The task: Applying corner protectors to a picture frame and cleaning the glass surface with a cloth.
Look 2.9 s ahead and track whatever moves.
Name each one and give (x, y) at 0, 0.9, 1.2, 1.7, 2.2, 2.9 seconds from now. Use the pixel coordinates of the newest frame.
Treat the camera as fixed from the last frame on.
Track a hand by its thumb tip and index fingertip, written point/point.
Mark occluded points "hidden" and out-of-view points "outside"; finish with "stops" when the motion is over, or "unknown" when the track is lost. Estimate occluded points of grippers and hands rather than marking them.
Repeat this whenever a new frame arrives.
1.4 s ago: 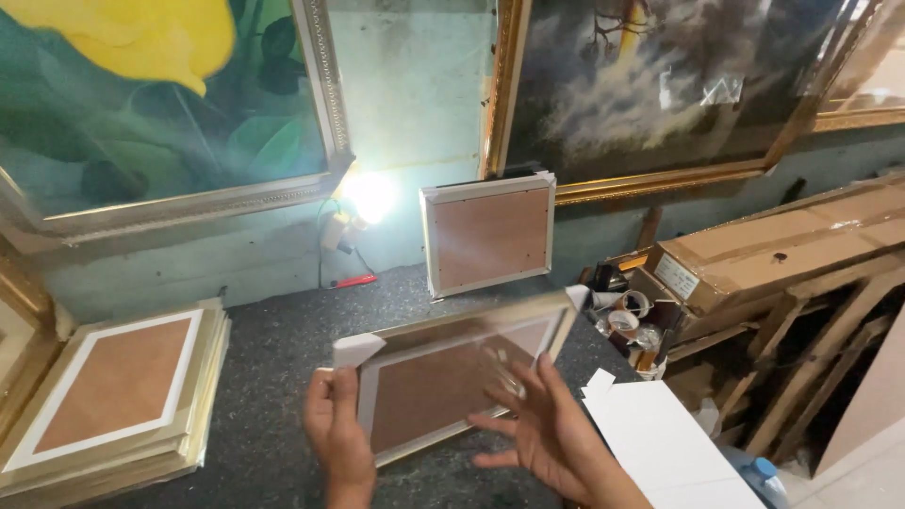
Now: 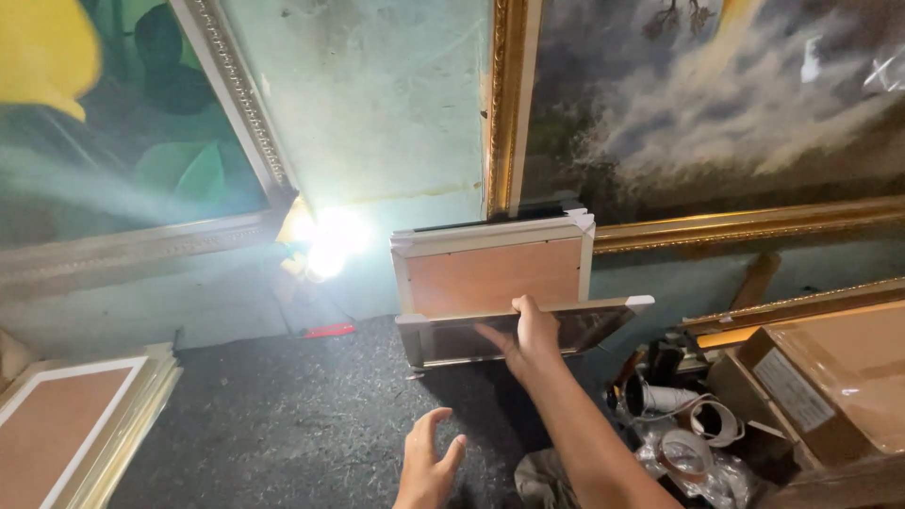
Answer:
champagne picture frame with white corner protectors: (512, 334) (498, 296) stops
grey-green cleaning cloth: (544, 482) (544, 482) (544, 482) outside outside outside
left hand: (461, 439)/(450, 413) (468, 382)/(440, 348) (467, 399)/(445, 369) (492, 504)/(468, 472) outside outside
right hand: (515, 298)/(521, 305) (526, 360)/(546, 333) (525, 377)/(538, 357) outside outside outside

